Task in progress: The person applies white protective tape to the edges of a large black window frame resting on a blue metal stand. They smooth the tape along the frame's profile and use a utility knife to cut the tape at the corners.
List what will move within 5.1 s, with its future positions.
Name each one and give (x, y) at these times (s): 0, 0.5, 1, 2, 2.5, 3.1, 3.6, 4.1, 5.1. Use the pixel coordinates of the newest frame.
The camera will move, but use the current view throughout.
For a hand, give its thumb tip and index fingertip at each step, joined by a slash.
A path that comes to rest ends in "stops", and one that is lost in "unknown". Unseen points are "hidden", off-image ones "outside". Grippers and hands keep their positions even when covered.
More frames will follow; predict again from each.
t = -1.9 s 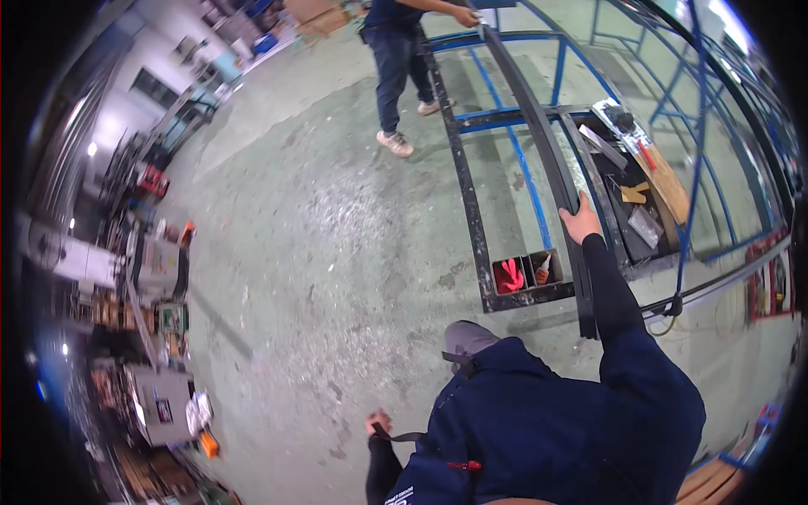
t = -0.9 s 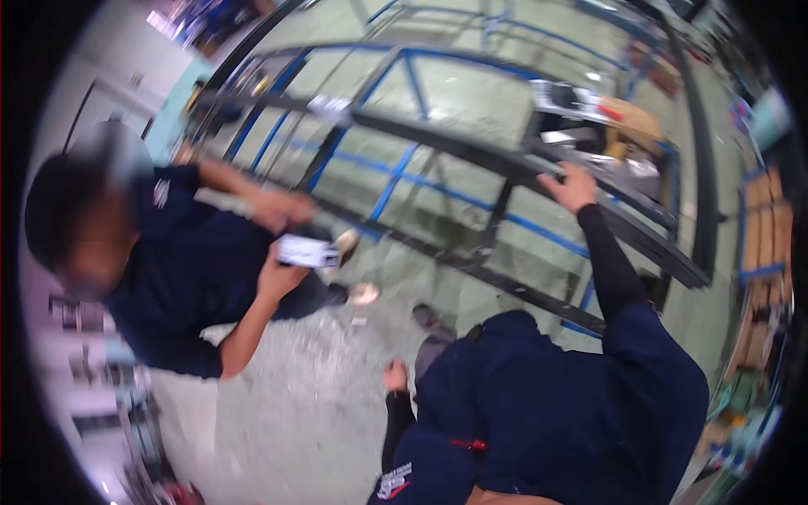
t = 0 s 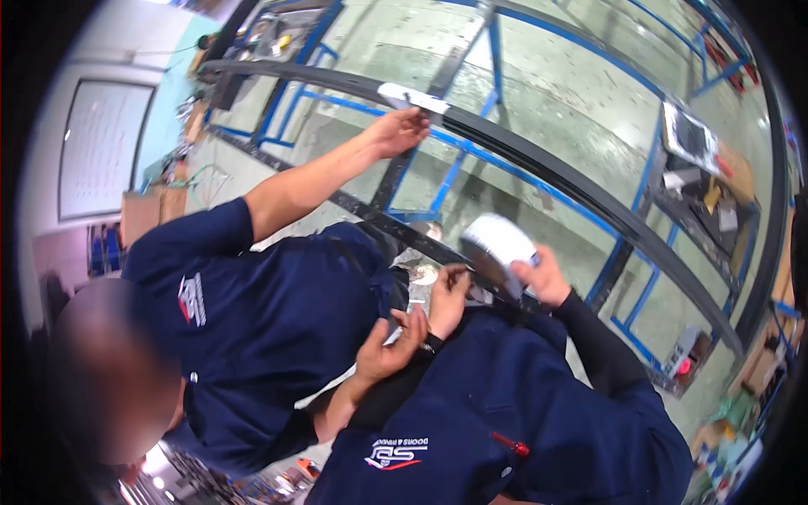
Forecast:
roll of white protective tape: (499, 252) (540, 242) (513, 257) (487, 262) (681, 227) (667, 189) stops
left hand: (455, 276)/(450, 272) (505, 298)/(507, 248) (503, 286)/(498, 265) (470, 258)/(466, 240) (474, 217)/(467, 206) (423, 130)/(464, 124) (498, 138)/(503, 148) (477, 162)/(485, 168) (492, 202)/(496, 209)
right hand: (507, 268)/(502, 254) (555, 229)/(534, 232) (507, 271)/(517, 246) (472, 297)/(484, 268) (647, 246)/(663, 234) (643, 205)/(656, 193) (640, 206)/(653, 195) (691, 212)/(695, 208) (691, 192)/(693, 188)

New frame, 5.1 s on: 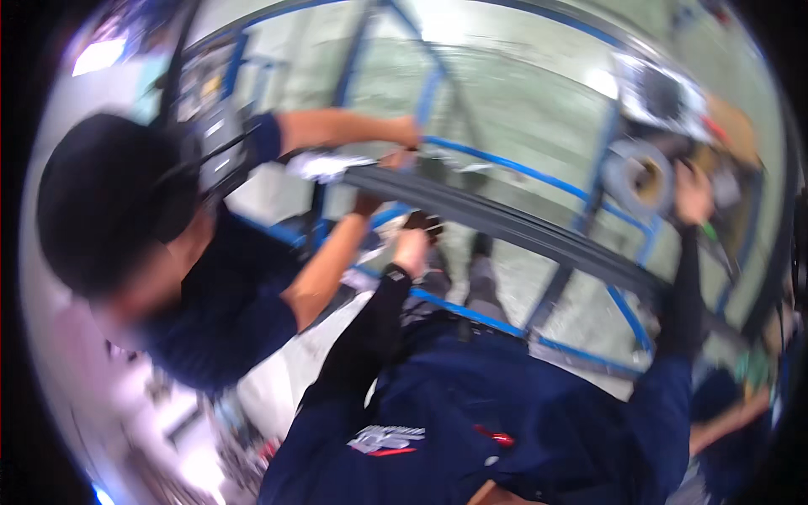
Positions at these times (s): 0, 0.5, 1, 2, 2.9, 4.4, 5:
roll of white protective tape: (638, 177) (635, 168) (470, 299) (435, 331) (438, 322) (440, 316) (521, 120)
left hand: (422, 214)/(431, 217) (462, 265)/(463, 262) (449, 284)/(445, 265) (423, 316)/(422, 311) (384, 305)/(383, 299) (390, 286)/(382, 271) (411, 275)/(386, 254)
right hand: (682, 169)/(685, 162) (616, 190)/(639, 177) (456, 337)/(482, 300) (426, 340)/(440, 332) (430, 329)/(447, 322) (436, 323)/(451, 320) (508, 123)/(530, 122)

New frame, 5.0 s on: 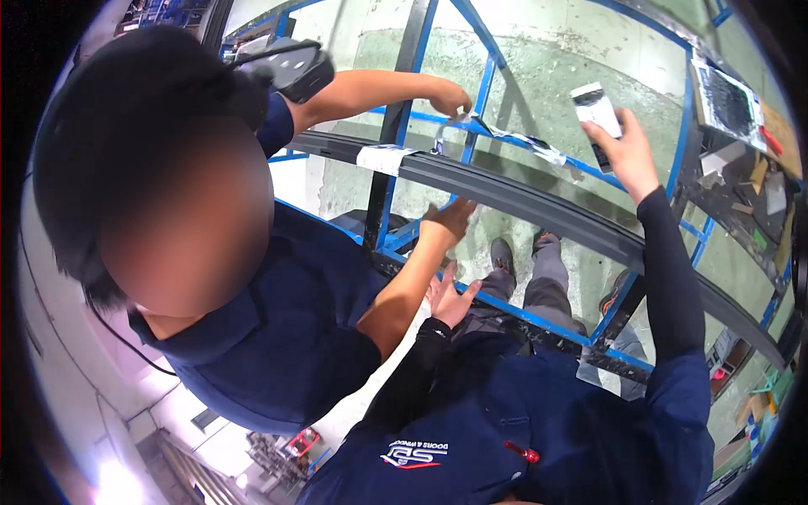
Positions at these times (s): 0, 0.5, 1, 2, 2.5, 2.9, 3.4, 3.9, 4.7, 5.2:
roll of white protective tape: (598, 120) (584, 122) (581, 127) (581, 129) (580, 130) (579, 134) (579, 137) (578, 138) (580, 134) (573, 135)
left hand: (477, 283)/(449, 260) (454, 270)/(448, 277) stops
right hand: (589, 124)/(606, 122) (569, 155)/(593, 128) (568, 155)/(590, 134) (570, 153)/(590, 132) (570, 156)/(590, 132) (569, 158)/(590, 135) (566, 162)/(585, 137) (566, 160)/(585, 138) (568, 159)/(590, 140) (562, 176)/(582, 129)

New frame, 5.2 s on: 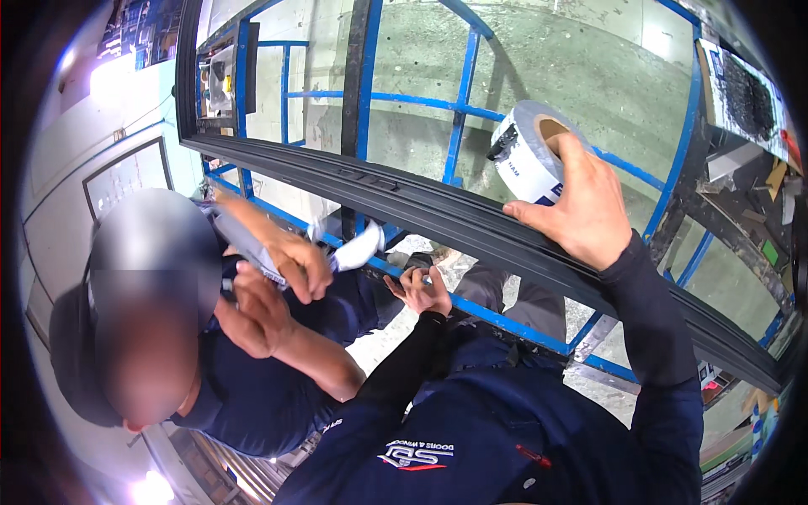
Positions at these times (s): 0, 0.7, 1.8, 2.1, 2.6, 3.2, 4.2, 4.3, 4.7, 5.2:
roll of white protective tape: (538, 151) (547, 143) (400, 93) (406, 94) (425, 85) (422, 91) (408, 86) (407, 82) (420, 80) (432, 75)
left hand: (434, 269)/(428, 273) (437, 264)/(430, 270) (324, 205)/(319, 181) (310, 175)/(308, 153) (241, 244)/(256, 241) (261, 229)/(272, 219) (293, 173)/(280, 165) (318, 179)/(305, 166) (298, 167)/(297, 146) (403, 205)/(401, 183)
right hand: (520, 204)/(552, 142) (528, 189)/(558, 141) (385, 126)/(414, 86) (391, 125)/(423, 92) (406, 118)/(439, 84) (403, 122)/(438, 90) (394, 120)/(436, 73) (392, 117)/(432, 74) (401, 114)/(443, 75) (406, 105)/(451, 67)

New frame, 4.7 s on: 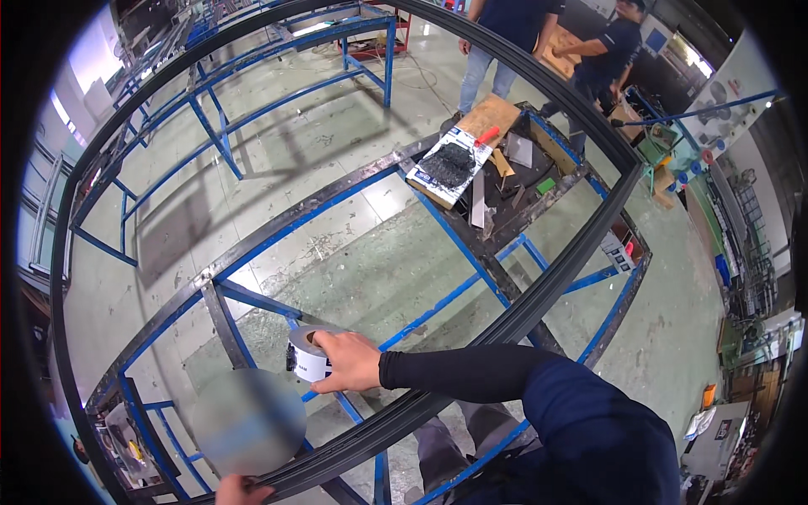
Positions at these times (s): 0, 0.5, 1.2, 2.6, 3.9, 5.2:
left hand: (272, 487)/(255, 471) (377, 436)/(361, 427) outside (311, 457)/(300, 457) (304, 492)/(284, 487) (320, 472)/(308, 468)

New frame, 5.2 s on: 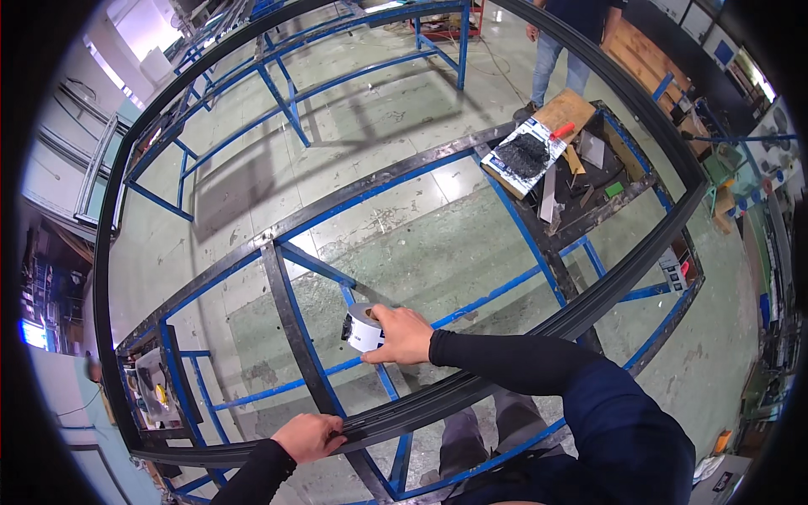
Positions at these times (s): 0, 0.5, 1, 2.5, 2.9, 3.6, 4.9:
roll of white protective tape: (365, 327) (359, 330) (361, 323) (539, 237) (586, 278) (502, 462) (524, 479)
black utility knife: (586, 196) (586, 196) (586, 196) (580, 192) (646, 188) (580, 434) hidden
left hand: (345, 442)/(334, 436) (268, 455)/(263, 449) (285, 421)/(293, 434) (545, 252)/(540, 233) (583, 307)/(584, 289) (496, 446)/(494, 438) (516, 450)/(512, 442)
right hand: (366, 356)/(375, 315) (364, 359)/(369, 318) (358, 354)/(367, 319) (592, 199)/(587, 190) (638, 209)/(641, 207) (567, 431)/(563, 425) (554, 473)/(547, 470)

